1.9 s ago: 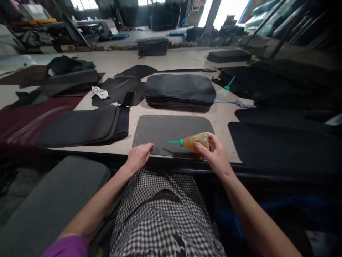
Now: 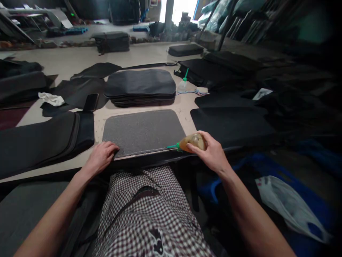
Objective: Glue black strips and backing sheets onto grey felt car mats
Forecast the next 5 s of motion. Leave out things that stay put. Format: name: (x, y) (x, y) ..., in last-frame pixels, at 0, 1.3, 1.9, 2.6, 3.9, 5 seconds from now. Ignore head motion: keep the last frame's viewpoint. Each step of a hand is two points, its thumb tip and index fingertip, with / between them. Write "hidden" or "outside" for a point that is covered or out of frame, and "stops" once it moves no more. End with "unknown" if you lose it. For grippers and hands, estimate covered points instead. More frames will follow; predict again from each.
amber glue bottle with green nozzle: (192, 143) (204, 120) (209, 128) (136, 124) (125, 123) (185, 102)
left hand: (113, 152)/(119, 151) (143, 141)/(143, 132) (122, 127)/(125, 123) (91, 139)/(91, 133) (97, 154)/(102, 149) (103, 154)/(108, 151)
right hand: (189, 145)/(194, 135) (202, 119)/(208, 114) (208, 124)/(210, 122) (131, 124)/(137, 118) (118, 124)/(126, 118) (184, 101)/(188, 100)

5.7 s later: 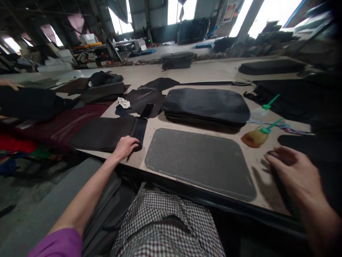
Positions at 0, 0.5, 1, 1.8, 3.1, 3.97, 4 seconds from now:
black fabric strip: (139, 132) (138, 132) (206, 152) (216, 184) (216, 165) stops
left hand: (139, 145)/(140, 143) (133, 132)/(133, 131) (188, 173)/(202, 170) (214, 149)/(210, 152) (217, 138)/(215, 140) (219, 142)/(217, 138) (220, 142)/(217, 137)
right hand: (261, 155)/(276, 149) (246, 189)/(242, 181) (227, 212)/(256, 202) (242, 209)/(236, 200) (233, 188)/(236, 187) (228, 194)/(226, 194) (228, 194)/(226, 195)

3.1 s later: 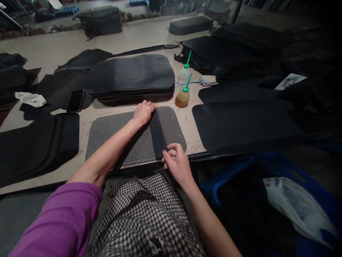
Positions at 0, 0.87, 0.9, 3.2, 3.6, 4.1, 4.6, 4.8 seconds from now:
black fabric strip: (69, 134) (69, 134) (69, 134) (69, 134) (69, 134) (56, 126) (122, 169) (118, 181)
left hand: (152, 109)/(153, 111) (155, 112)/(153, 109) (155, 112)/(152, 108) (73, 215)/(83, 197) (63, 153)/(65, 151) (23, 136)/(19, 141) (43, 253)/(70, 231) (62, 202)/(77, 191)
right hand: (164, 151)/(168, 148) (161, 158)/(161, 158) (160, 159)/(161, 159) (88, 234)/(109, 226) (113, 214)/(117, 217) (119, 211)/(121, 207) (109, 202)/(97, 181) (119, 199)/(114, 198)

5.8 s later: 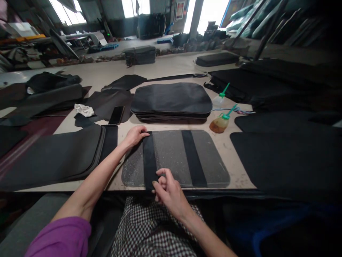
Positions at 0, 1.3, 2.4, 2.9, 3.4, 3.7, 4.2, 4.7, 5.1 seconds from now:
right hand: (155, 181)/(156, 175) (153, 179)/(155, 177) (151, 183)/(152, 179) (152, 183)/(150, 179) (151, 183)/(151, 183) (162, 180)/(159, 180) (153, 190)/(152, 189) (147, 189)/(152, 194) (153, 182)/(153, 184)

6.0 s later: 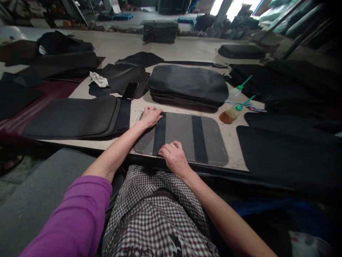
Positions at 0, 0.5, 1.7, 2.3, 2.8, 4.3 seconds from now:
black backing sheet with printed text: (283, 153) (283, 153) (283, 153) (283, 153) (283, 153) (246, 178)
left hand: (161, 116)/(162, 114) (161, 116)/(162, 114) (157, 118)/(162, 116) (111, 120)/(113, 116) (137, 145)/(138, 136) (262, 173)/(247, 167)
right hand: (160, 152)/(161, 154) (159, 154)/(158, 156) (164, 152)/(158, 152) (166, 151)/(157, 149) (250, 162)/(250, 157) (315, 203)/(289, 191)

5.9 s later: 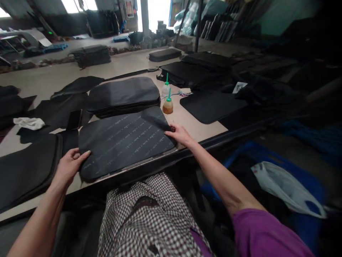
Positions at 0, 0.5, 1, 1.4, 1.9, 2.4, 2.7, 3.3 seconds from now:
black backing sheet with printed text: (127, 144) (130, 146) (130, 146) (136, 142) stops
left hand: (91, 152)/(84, 151) (97, 155)/(86, 148) (96, 155)/(87, 148) (97, 155)/(90, 148) (97, 157)/(91, 149) (96, 157)/(91, 149) (96, 157)/(93, 148) (103, 151)/(100, 142)

